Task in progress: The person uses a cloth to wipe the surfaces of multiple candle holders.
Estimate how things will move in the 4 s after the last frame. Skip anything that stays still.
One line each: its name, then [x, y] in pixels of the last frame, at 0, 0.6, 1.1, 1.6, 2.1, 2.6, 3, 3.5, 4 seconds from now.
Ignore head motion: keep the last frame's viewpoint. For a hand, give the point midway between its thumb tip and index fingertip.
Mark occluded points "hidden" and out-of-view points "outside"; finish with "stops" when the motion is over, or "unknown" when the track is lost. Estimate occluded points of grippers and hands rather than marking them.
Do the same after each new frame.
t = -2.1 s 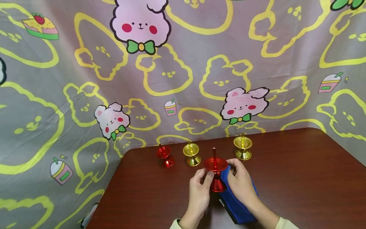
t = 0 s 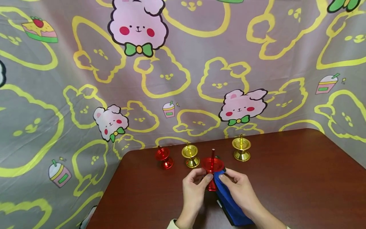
left hand: [210, 173] [214, 178] [212, 176] [214, 175] [212, 177] [214, 178] [217, 177] [209, 171] [212, 174]

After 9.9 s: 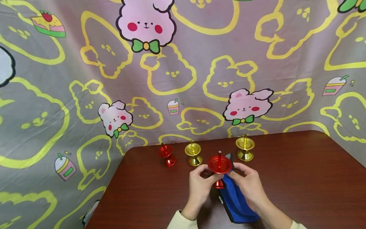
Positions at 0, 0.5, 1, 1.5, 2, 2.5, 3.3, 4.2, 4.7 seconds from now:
red metallic candle holder: [220, 172] [225, 180] [224, 175] [221, 170] [220, 173] [221, 175] [223, 174] [216, 164] [219, 162]
blue cloth with black trim: [236, 198] [238, 201] [238, 200] [236, 198] [237, 199] [238, 200] [241, 198] [243, 200] [249, 201]
left hand: [220, 171] [224, 178] [220, 170] [219, 168] [221, 171] [222, 173] [224, 171] [217, 162] [220, 161]
right hand: [226, 168] [227, 169] [228, 167] [227, 168] [226, 170] [225, 169] [230, 169] [238, 187] [248, 196]

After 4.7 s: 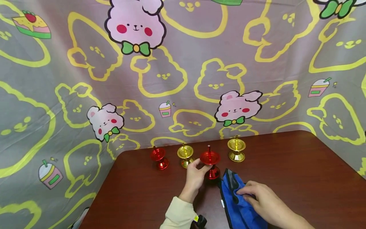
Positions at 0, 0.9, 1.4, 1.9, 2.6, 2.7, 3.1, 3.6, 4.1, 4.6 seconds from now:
red metallic candle holder: [211, 164] [213, 155] stops
blue cloth with black trim: [240, 202] [252, 202] [256, 202] [256, 202] [256, 202] [256, 202] [257, 201] [260, 201] [260, 201] [257, 199]
gold metallic candle holder: [236, 149] [236, 149] [236, 149] [236, 149] [236, 149] [236, 149] [236, 149] [237, 149] [238, 152] [227, 167]
left hand: [212, 163] [213, 154] [213, 153] [213, 155] [213, 158] [217, 160] [234, 155] [240, 151] [240, 154] [231, 168]
right hand: [240, 197] [261, 197] [269, 191] [270, 192] [270, 192] [270, 192] [274, 188] [276, 188] [276, 186] [270, 175]

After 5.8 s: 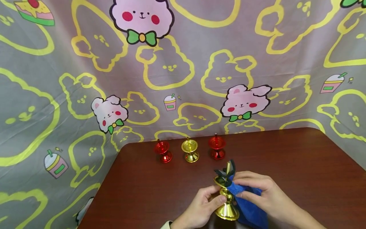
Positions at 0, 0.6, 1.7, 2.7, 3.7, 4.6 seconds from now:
gold metallic candle holder: [227, 197] [231, 196] [229, 190] [236, 198] [241, 211] [231, 196]
left hand: [230, 194] [234, 196] [232, 187] [237, 198] [240, 208] [232, 193]
right hand: [235, 190] [232, 187] [236, 180] [232, 182] [230, 189] [230, 178]

